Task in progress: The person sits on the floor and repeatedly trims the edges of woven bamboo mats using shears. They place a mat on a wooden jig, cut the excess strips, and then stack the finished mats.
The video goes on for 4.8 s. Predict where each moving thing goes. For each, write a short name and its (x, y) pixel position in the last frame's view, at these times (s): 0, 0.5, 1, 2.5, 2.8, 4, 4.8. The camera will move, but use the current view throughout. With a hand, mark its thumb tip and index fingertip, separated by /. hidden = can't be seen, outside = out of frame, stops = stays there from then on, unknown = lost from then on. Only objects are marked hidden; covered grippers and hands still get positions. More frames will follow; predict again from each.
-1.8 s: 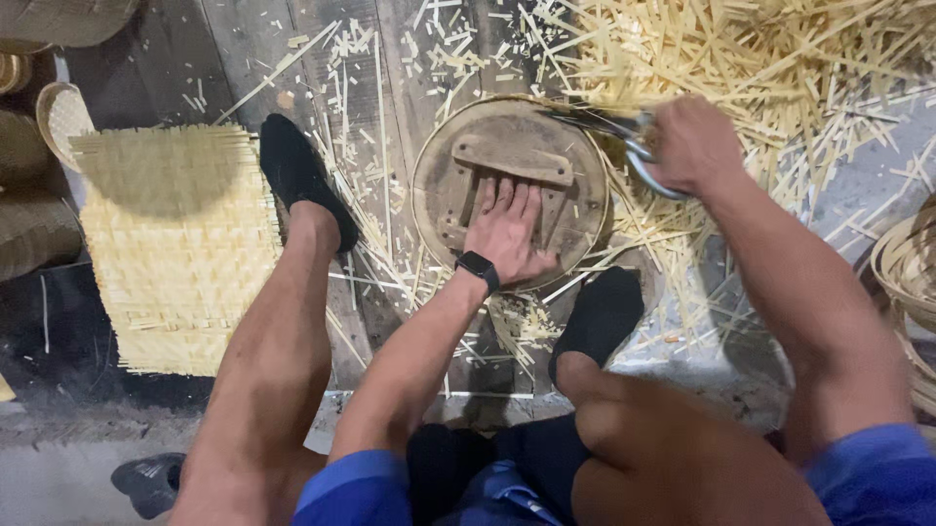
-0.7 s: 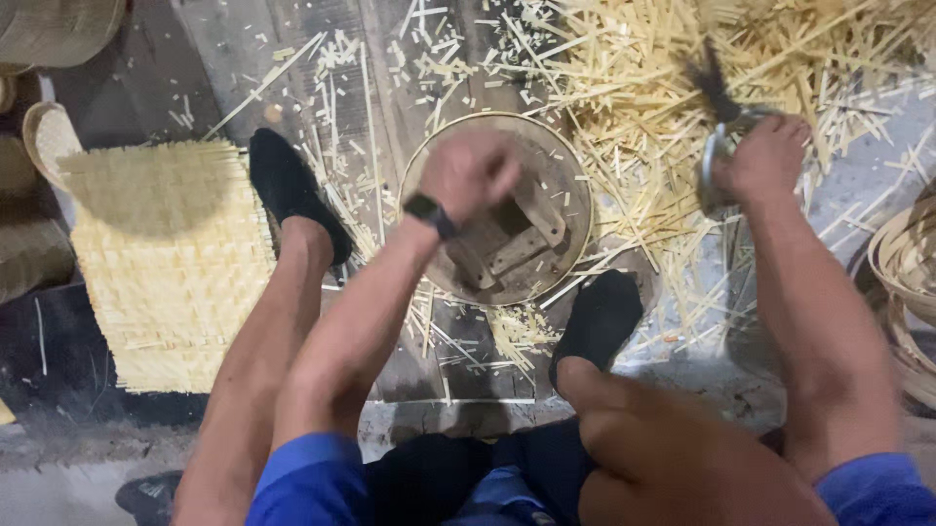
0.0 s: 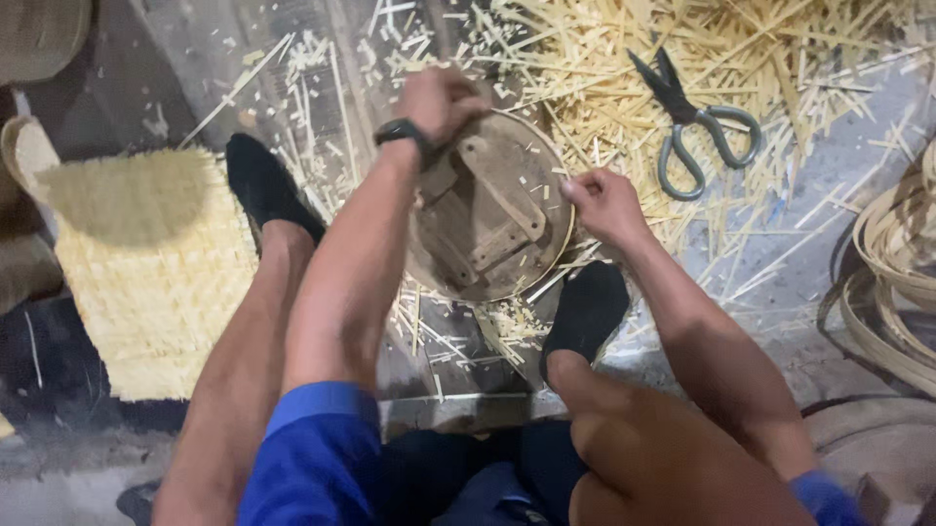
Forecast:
round wooden jig: (486, 206) (492, 205) (493, 180) (484, 187) (477, 205) hidden hidden
square woven bamboo mat: (154, 270) (154, 270) (154, 270) (145, 293) (151, 304) (490, 189) (467, 197)
left hand: (479, 111)/(472, 107) (398, 196)/(391, 206) (453, 268)/(448, 277) (237, 209)/(171, 193) (222, 248)/(204, 249) (403, 229)/(385, 237) (395, 231)/(378, 221)
right hand: (565, 191)/(574, 191) (585, 213)/(587, 210) (587, 213)/(592, 216) (542, 195)/(517, 178) (557, 234)/(535, 206) (532, 230)/(558, 183) (484, 260)/(479, 212)

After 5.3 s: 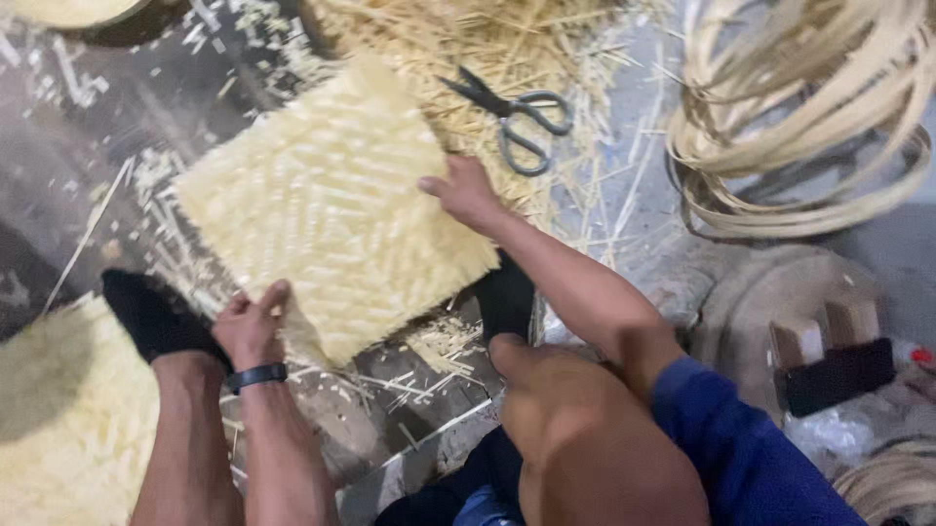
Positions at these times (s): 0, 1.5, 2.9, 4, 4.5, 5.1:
square woven bamboo mat: (336, 209) (332, 198) (320, 194) (356, 247) stops
thin bamboo hoop: hidden (724, 31) hidden outside (355, 234) (328, 241)
left hand: (282, 288)/(263, 296) (278, 266)/(227, 276) (249, 263)/(192, 283) (225, 241)/(158, 241) (143, 302)/(183, 288) (159, 326)/(195, 347)
right hand: (421, 183)/(433, 178) outside/(792, 12) outside (707, 23)/(709, 42) (463, 71)/(466, 96) (461, 104)/(480, 144)

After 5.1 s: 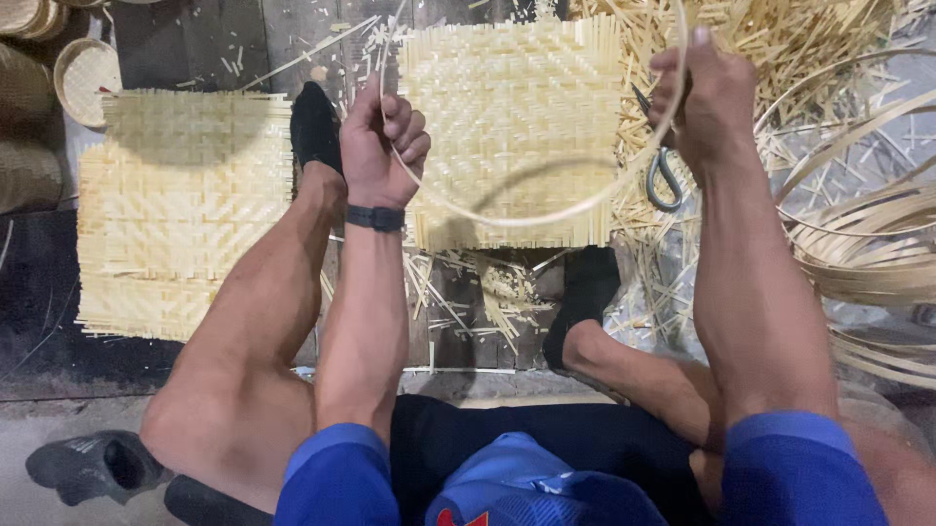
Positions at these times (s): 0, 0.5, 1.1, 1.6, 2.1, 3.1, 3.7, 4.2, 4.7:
thin bamboo hoop: (534, 80) (536, 98) (517, 120) (500, 146) (504, 145) (512, 150) (498, 141) (506, 144) (506, 153)
left hand: (365, 80)/(381, 111) (398, 71)/(388, 58) (383, 99)/(399, 123) (405, 156)/(397, 133) (412, 162)/(402, 148) (433, 87)/(421, 94) (480, 47)/(479, 48) (493, 43)/(474, 63) (489, 48)/(471, 70)
right hand: (708, 19)/(689, 69) (696, 17)/(661, 57) (647, 65)/(630, 82) (595, 132)/(597, 102) (595, 126)/(600, 114) (483, 211)/(496, 152) (510, 93)/(510, 81) (566, 37)/(568, 49) (577, 73)/(573, 99)

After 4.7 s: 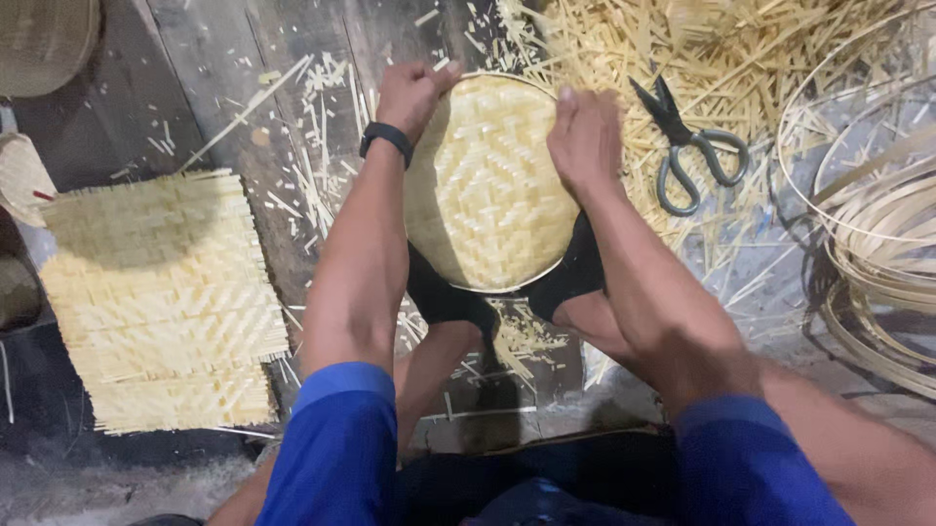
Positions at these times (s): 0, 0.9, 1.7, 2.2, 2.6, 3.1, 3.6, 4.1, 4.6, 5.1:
large metal shears: (686, 143) (686, 143) (686, 143) (686, 143) (686, 143) (686, 143) (686, 143) (666, 138) (659, 157) (582, 169)
round wooden jig: hidden hidden hidden hidden (458, 116) (491, 162) (494, 182) (484, 177) (475, 176) (476, 181)
square woven bamboo mat: (493, 180) (485, 187) (483, 199) (472, 176) (465, 158) (493, 162) (492, 181) (484, 176) (474, 177) (473, 182)
thin bamboo hoop: (493, 181) (484, 188) (483, 199) (472, 176) (465, 158) (493, 162) (497, 182) (487, 177) (477, 177) (476, 182)
left hand: (454, 66)/(436, 96) (342, 104)/(336, 98) (321, 170)/(340, 176) (352, 178)/(374, 180) (310, 168)/(335, 158) (482, 212)/(454, 167) (522, 264)/(505, 228) (525, 238)/(510, 208) (512, 236)/(522, 172) (513, 237)/(522, 173)
right hand: (564, 88)/(564, 111) (373, 102)/(408, 110) (603, 138)/(624, 106) (573, 151)/(578, 154) (649, 107)/(600, 110) (543, 159)/(555, 117) (498, 186)/(474, 152) (654, 186)/(686, 163) (652, 211)/(660, 194) (572, 209)/(586, 211)

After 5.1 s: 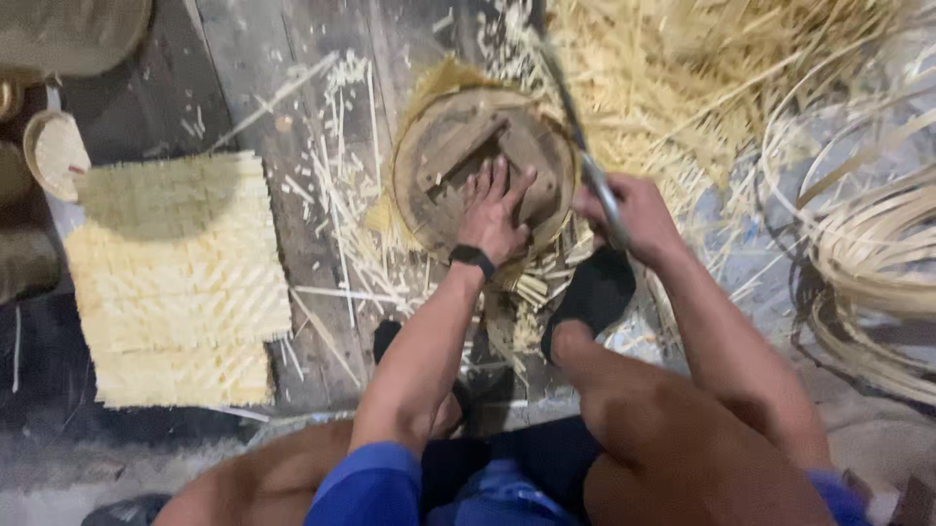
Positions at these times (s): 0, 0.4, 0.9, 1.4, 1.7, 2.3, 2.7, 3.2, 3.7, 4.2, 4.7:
large metal shears: (588, 164) (607, 208) (606, 182) (610, 163) (594, 151) (607, 172) (599, 173) (617, 200) (605, 187) (601, 157) (620, 159)
round wooden jig: (486, 175) (491, 183) (494, 185) (497, 181) (497, 182) (500, 181) (494, 179) (494, 181) (493, 181) (507, 178) (507, 179)
square woven bamboo mat: (483, 175) (491, 183) (495, 184) (495, 180) (496, 181) (499, 180) (494, 178) (494, 179) (493, 179) (507, 177) (510, 176)
thin bamboo hoop: (486, 175) (491, 183) (495, 184) (498, 180) (499, 181) (502, 181) (496, 178) (496, 180) (496, 180) (510, 177) (510, 178)
left hand: (521, 231)/(530, 168) (544, 225)/(536, 162) (536, 230)/(533, 165) (527, 241)/(539, 176) (523, 248)/(542, 181) (549, 220)/(504, 163) (566, 174)/(497, 150) (563, 180)/(499, 151) (564, 192)/(507, 155) (565, 222)/(528, 166) (544, 250)/(537, 181)
right hand: (578, 204)/(593, 207) (607, 233)/(636, 216) (610, 202)/(634, 201) (612, 178)/(631, 168) (612, 171)/(631, 156) (606, 188)/(609, 176) (606, 193)/(630, 178) (614, 215)/(644, 201) (610, 205)/(639, 185) (617, 178)/(645, 173) (617, 168)/(647, 163)

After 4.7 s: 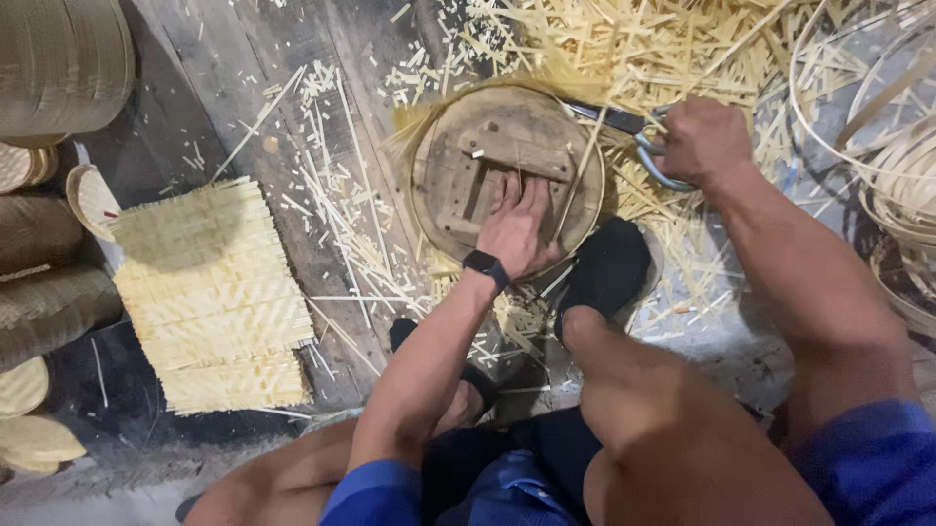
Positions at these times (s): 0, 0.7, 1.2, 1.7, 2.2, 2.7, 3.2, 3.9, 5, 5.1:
large metal shears: (638, 129) (620, 129) (609, 117) (626, 122) (601, 121) (610, 126) (604, 124) (599, 124) (594, 116) (574, 113)
round wooden jig: (507, 175) (509, 182) (500, 182) (501, 180) (499, 180) (499, 183) (493, 186) (497, 189) stops
square woven bamboo mat: (507, 172) (509, 179) (500, 180) (501, 180) (499, 180) (499, 183) (493, 186) (497, 189) stops
thin bamboo hoop: (507, 175) (509, 182) (500, 182) (501, 180) (499, 180) (499, 183) (493, 186) (497, 189) stops
left hand: (557, 243)/(539, 172) (537, 254)/(541, 189) (562, 189)/(490, 136) (549, 228)/(519, 146) (534, 245)/(531, 159) (533, 245)/(541, 168) (550, 196)/(486, 170) (544, 241)/(519, 175) (489, 266)/(530, 213) (491, 263)/(530, 215)
right hand: (633, 142)/(669, 130) (632, 142)/(658, 137) (629, 141)/(654, 124) (625, 141)/(653, 132) (613, 140)/(632, 117) (613, 149)/(647, 120) (618, 141)/(631, 106) (619, 141)/(635, 115) (612, 132)/(641, 115) (597, 127)/(624, 109)

